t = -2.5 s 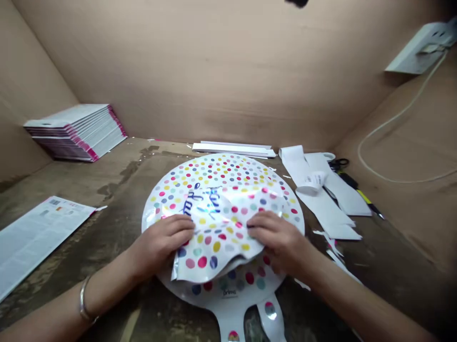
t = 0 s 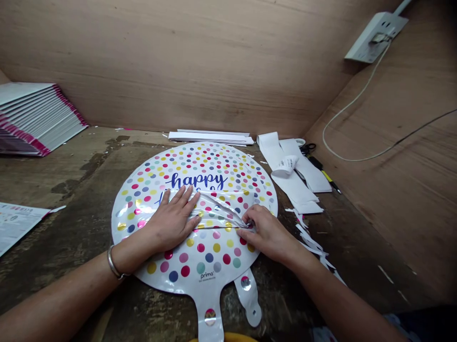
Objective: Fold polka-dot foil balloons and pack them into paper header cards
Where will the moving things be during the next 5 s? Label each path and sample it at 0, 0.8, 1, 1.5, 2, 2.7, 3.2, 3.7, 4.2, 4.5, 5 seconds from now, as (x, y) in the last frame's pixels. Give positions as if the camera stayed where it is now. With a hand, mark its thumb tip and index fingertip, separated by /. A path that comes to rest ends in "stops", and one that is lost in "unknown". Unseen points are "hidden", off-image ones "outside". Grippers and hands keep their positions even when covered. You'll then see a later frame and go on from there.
polka-dot birthday foil balloon: (208, 210) (210, 209) (210, 210) (209, 210) (207, 206) (211, 213) (205, 230) (198, 238) (195, 211) (199, 210) (198, 209)
right hand: (244, 227)/(244, 225) (246, 223)/(243, 222) (249, 222)/(244, 223) (244, 221)/(232, 213) (209, 230)/(209, 205) (213, 201)/(214, 192) (221, 224)/(217, 202) (220, 243)/(205, 238) (216, 214)/(218, 217) (217, 215)/(207, 209) (206, 232)/(206, 203)

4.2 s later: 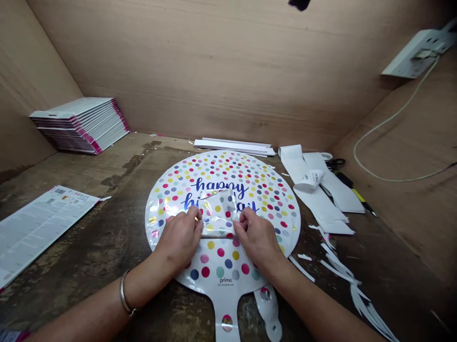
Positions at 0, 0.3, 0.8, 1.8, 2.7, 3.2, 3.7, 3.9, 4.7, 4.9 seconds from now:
polka-dot birthday foil balloon: (218, 215) (222, 214) (220, 213) (225, 232) (254, 218) (268, 211) (271, 227) (273, 222) (252, 227) (283, 224)
white paper header card sleeve: (41, 227) (41, 227) (41, 227) (41, 227) outside (174, 263) (215, 225) (223, 215) (220, 231) (222, 227)
left hand: (201, 220)/(201, 219) (206, 225)/(217, 221) (222, 238)/(225, 215) (208, 224)/(215, 215) (34, 250)/(25, 244) (174, 249)/(188, 231) (206, 251)/(230, 206) (227, 250)/(233, 205) (225, 267)/(232, 207) (222, 264)/(232, 205)
right hand: (238, 220)/(240, 223) (239, 221)/(229, 214) (227, 236)/(227, 208) (237, 225)/(222, 212) unknown

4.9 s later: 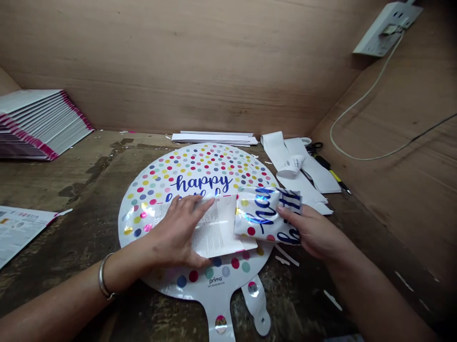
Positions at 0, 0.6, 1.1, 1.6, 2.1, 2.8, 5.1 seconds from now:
polka-dot birthday foil balloon: (266, 216) (222, 224) (259, 201) (236, 228) hidden hidden hidden
white paper header card sleeve: (201, 228) (196, 237) (197, 228) (196, 235) (201, 238) (189, 238) (197, 231)
left hand: (207, 266)/(214, 202) (205, 275)/(208, 207) (202, 259)/(208, 199) (202, 268)/(211, 202) (191, 270)/(217, 237) (185, 269)/(193, 239) (189, 266)/(201, 244)
right hand: (275, 206)/(270, 198) (229, 212)/(224, 207) (258, 200)/(253, 192) (244, 215)/(244, 216) (238, 227)/(229, 221) (206, 253)/(202, 253) (260, 265)/(256, 238)

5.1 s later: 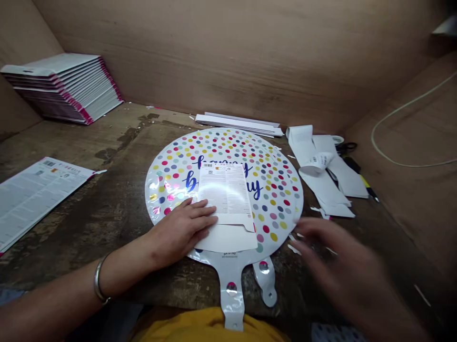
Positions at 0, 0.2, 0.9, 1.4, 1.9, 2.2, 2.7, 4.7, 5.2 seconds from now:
white paper header card sleeve: (224, 204) (222, 204) (218, 196) (217, 196) (216, 195) (216, 194) (214, 191) (185, 185) (123, 113)
left hand: (208, 237)/(219, 220) (211, 258)/(217, 220) (209, 224)/(208, 220) (206, 221)/(210, 204) (205, 221)/(207, 196) (205, 220)/(210, 196) (205, 221)/(208, 191) (182, 202)/(195, 188) (132, 127)/(129, 123)
right hand: (277, 246)/(277, 222) (234, 251)/(232, 222) (237, 223)/(243, 223) (226, 219)/(240, 205) (229, 212)/(242, 196) (227, 212)/(235, 204) (226, 197)/(232, 186) (217, 209)/(210, 210) unknown

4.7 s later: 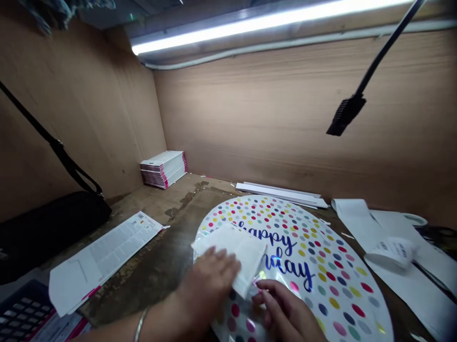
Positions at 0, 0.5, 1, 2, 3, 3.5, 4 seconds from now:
white paper header card sleeve: (232, 254) (189, 183) stops
polka-dot birthday foil balloon: (275, 255) (275, 255) (275, 255) (268, 253) (269, 249) (265, 235) (287, 190)
left hand: (228, 273)/(240, 259) (192, 193)/(190, 189) (224, 251)/(230, 234) (248, 339)/outside (266, 268)/(259, 286) (262, 327)/(263, 294) (265, 251)/(266, 231)

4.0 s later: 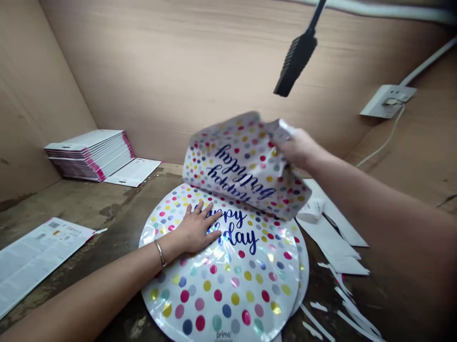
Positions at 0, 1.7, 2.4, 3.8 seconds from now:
polka-dot birthday foil balloon: (243, 169) (232, 237) (216, 233) (219, 227)
left hand: (222, 232)/(224, 212) (176, 270)/(196, 250) (156, 272)/(170, 268) (170, 218)/(170, 211)
right hand: (272, 139)/(273, 140) (232, 310)/(218, 297) (281, 286)/(261, 259) (275, 229)/(277, 234)

